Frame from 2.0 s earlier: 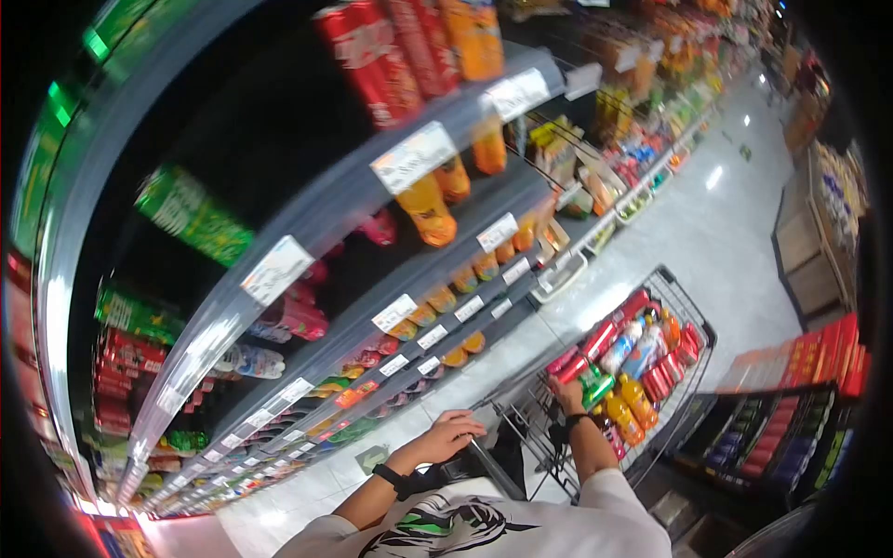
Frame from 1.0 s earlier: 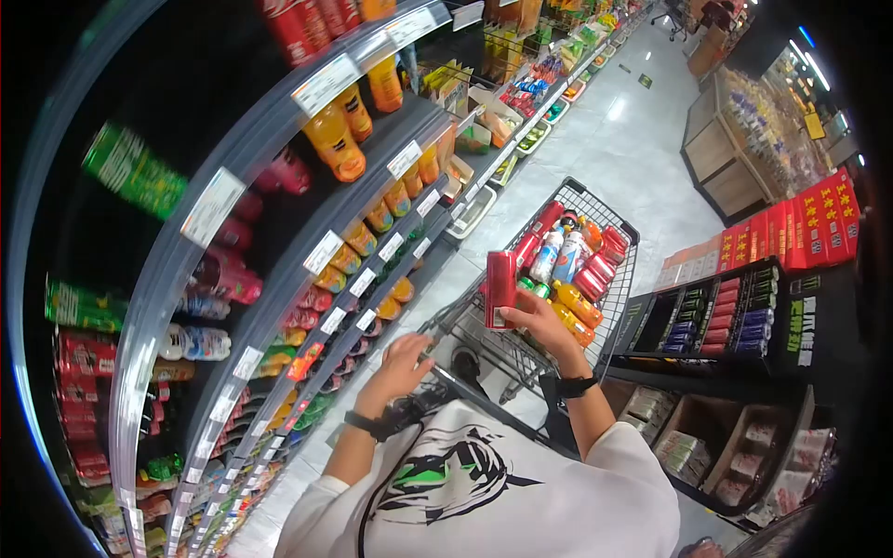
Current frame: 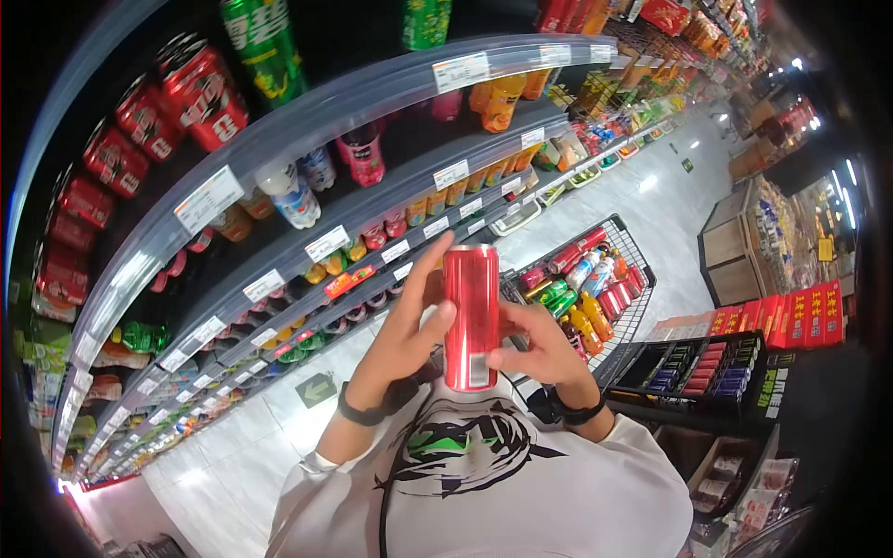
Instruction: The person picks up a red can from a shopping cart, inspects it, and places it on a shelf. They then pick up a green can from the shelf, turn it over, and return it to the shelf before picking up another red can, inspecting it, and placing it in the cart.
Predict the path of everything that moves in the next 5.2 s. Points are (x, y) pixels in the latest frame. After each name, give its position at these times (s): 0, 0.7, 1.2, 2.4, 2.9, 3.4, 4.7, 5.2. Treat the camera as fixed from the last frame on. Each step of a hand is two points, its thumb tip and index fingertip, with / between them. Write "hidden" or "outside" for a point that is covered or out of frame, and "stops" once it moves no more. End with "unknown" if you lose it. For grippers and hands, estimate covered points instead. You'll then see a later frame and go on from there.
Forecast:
slim red cola can: (472, 315) (411, 326) (428, 331) (447, 297) (418, 285) (474, 183) outside outside
left hand: (456, 304)/(445, 237) (388, 300)/(397, 283) (402, 317)/(410, 314) (426, 308)/(425, 249) (408, 345)/(384, 259) (396, 296)/(371, 228) (358, 281)/(359, 262) (349, 300)/(354, 281)
right hand: (486, 359)/(472, 312) (429, 301)/(427, 355) (445, 310)/(422, 389) (434, 338)/(439, 289) (424, 290)/(421, 242) (462, 188)/(509, 120) outside (530, 6)/outside

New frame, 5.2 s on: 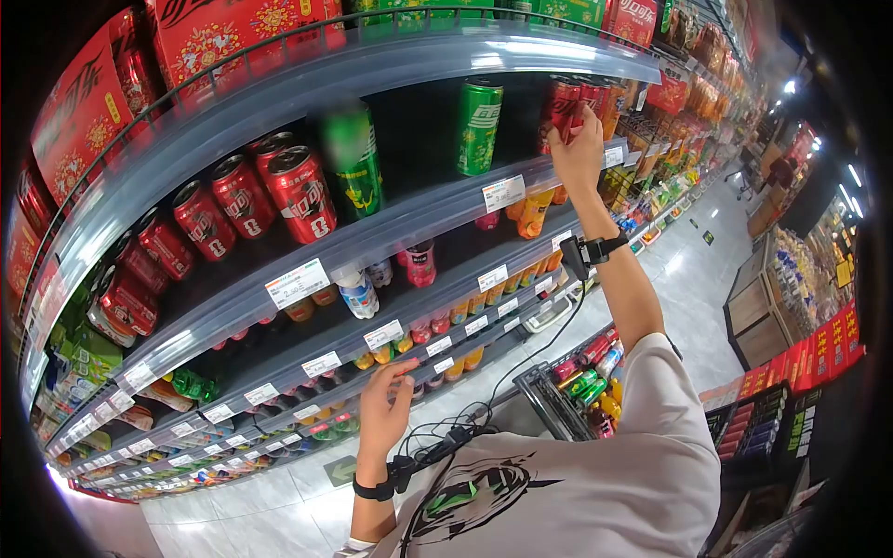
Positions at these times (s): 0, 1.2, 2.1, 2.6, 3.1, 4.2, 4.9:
left hand: (410, 380)/(415, 365) (546, 391)/(547, 380) (548, 399)/(542, 394) (571, 423)/(569, 413) (546, 389)/(550, 403) (558, 363)/(556, 359) (558, 366)/(557, 360)
right hand: (554, 127)/(585, 105) (627, 379)/(624, 381) (580, 359)/(576, 363) (607, 326)/(603, 324) (554, 242)/(561, 235) (594, 320)/(600, 323) (588, 346)/(599, 358)

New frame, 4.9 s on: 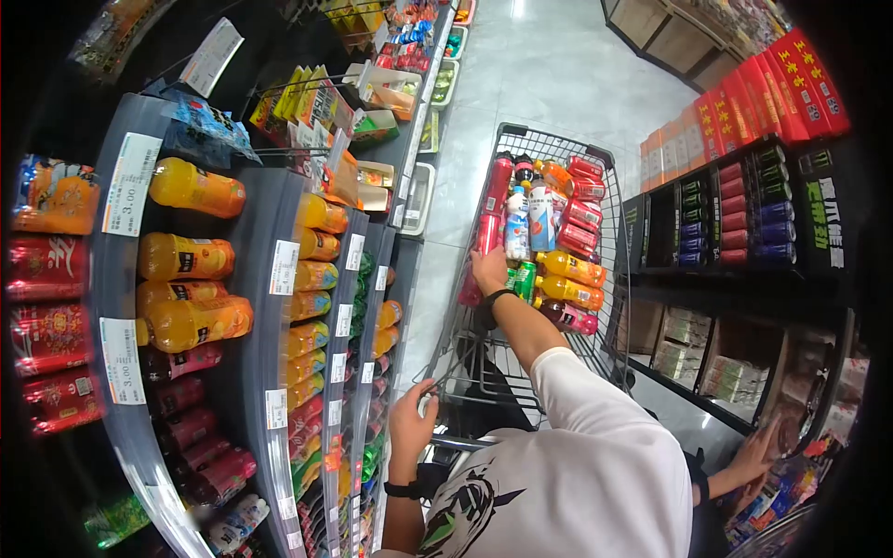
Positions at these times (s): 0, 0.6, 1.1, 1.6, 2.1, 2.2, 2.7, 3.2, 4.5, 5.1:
slim red cola can: (488, 234) (485, 245) (360, 441) outside outside outside outside outside outside outside
left hand: (435, 397)/(431, 382) (426, 418)/(421, 422) (426, 500)/(431, 492) outside outside outside outside outside/(318, 551) outside outside
right hand: (473, 251)/(499, 248) (474, 264)/(479, 261) (376, 470)/(367, 442) outside outside outside outside outside outside outside

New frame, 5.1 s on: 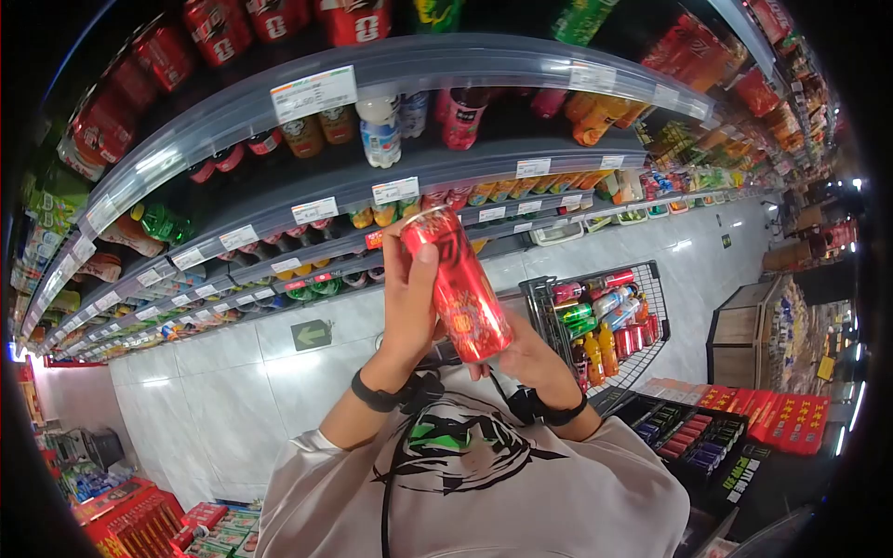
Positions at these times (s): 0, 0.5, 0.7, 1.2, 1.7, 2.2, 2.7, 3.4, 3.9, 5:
slim red cola can: (458, 285) (566, 267) (593, 279) (574, 265) (623, 205) (672, 43) (650, 22) stops
left hand: (413, 239)/(435, 226) (592, 278)/(557, 195) (621, 287)/(596, 197) (615, 275)/(584, 187) (545, 258)/(529, 186) (461, 273)/(448, 209) (419, 279)/(412, 227) (427, 273)/(435, 252) (416, 274)/(425, 259) (539, 306)/(545, 284)
right hand: (495, 354)/(456, 294) (581, 305)/(572, 259) (626, 276)/(577, 258) (611, 264)/(569, 239) (647, 222)/(622, 181) (678, 29)/(667, 32) (646, 15)/(672, 15) (641, 22)/(682, 26) (646, 28)/(687, 33) (625, 307)/(630, 304)

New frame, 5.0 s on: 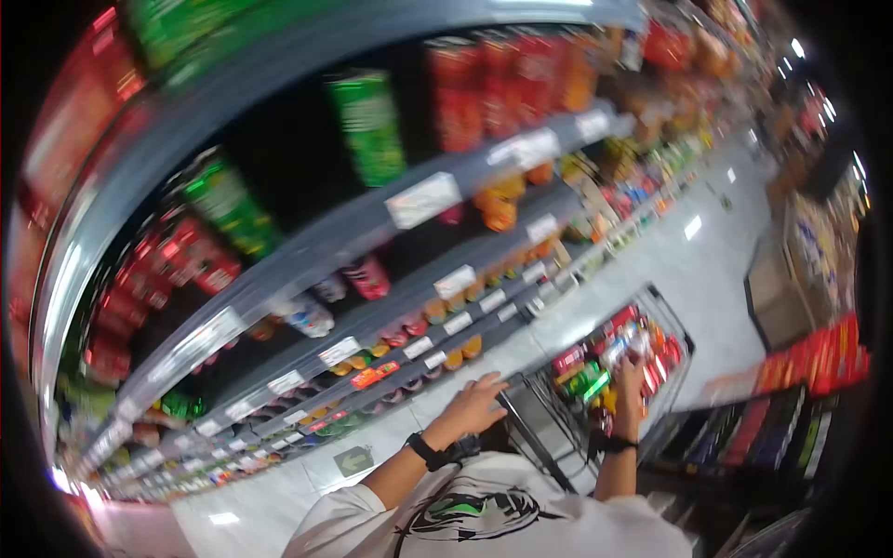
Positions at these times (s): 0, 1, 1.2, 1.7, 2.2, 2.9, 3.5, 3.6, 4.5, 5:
slim red cola can: (624, 317) (624, 317) (624, 317) (624, 317) (624, 317) (624, 316) (605, 331) (604, 336) (375, 460) (341, 490)
left hand: (502, 410)/(504, 386) (516, 412)/(517, 401) (517, 412)/(519, 400) (512, 412)/(515, 402) (510, 408)/(512, 402) (520, 398)/(521, 400) (517, 403)/(518, 403) (517, 404)/(518, 403) (390, 473)/(369, 429) (338, 480)/(314, 425)
right hand: (623, 355)/(628, 349) (585, 387)/(583, 393) (596, 362)/(597, 363) (655, 294)/(652, 284) (650, 256)/(647, 263) (613, 318)/(614, 331) (600, 332)/(601, 337) (600, 346)/(600, 344) (402, 492)/(389, 445) (372, 531)/(365, 455)

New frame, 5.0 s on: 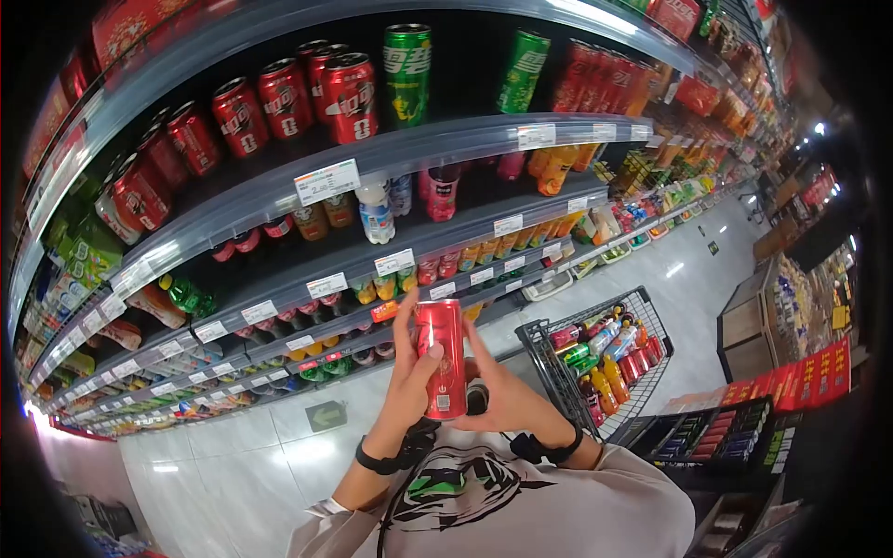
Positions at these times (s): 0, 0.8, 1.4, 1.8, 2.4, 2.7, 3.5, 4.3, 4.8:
slim red cola can: (441, 359) (575, 302) (548, 286) (498, 303) (439, 332) (451, 330) (562, 318) (562, 288) (533, 281)
left hand: (442, 345)/(410, 294) (542, 273)/(562, 293) (508, 266)/(534, 277) (470, 276)/(508, 303) (408, 299)/(444, 315) (422, 296)/(459, 313) (545, 284)/(561, 304) (561, 292)/(549, 262) (544, 278)/(513, 231)
right hand: (452, 420)/(461, 328) (601, 297)/(584, 271) (572, 262)/(551, 256) (521, 284)/(504, 269) (457, 326)/(435, 296) (473, 324)/(450, 295) (588, 311)/(574, 287) (554, 321)/(561, 278) (545, 301)/(535, 272)

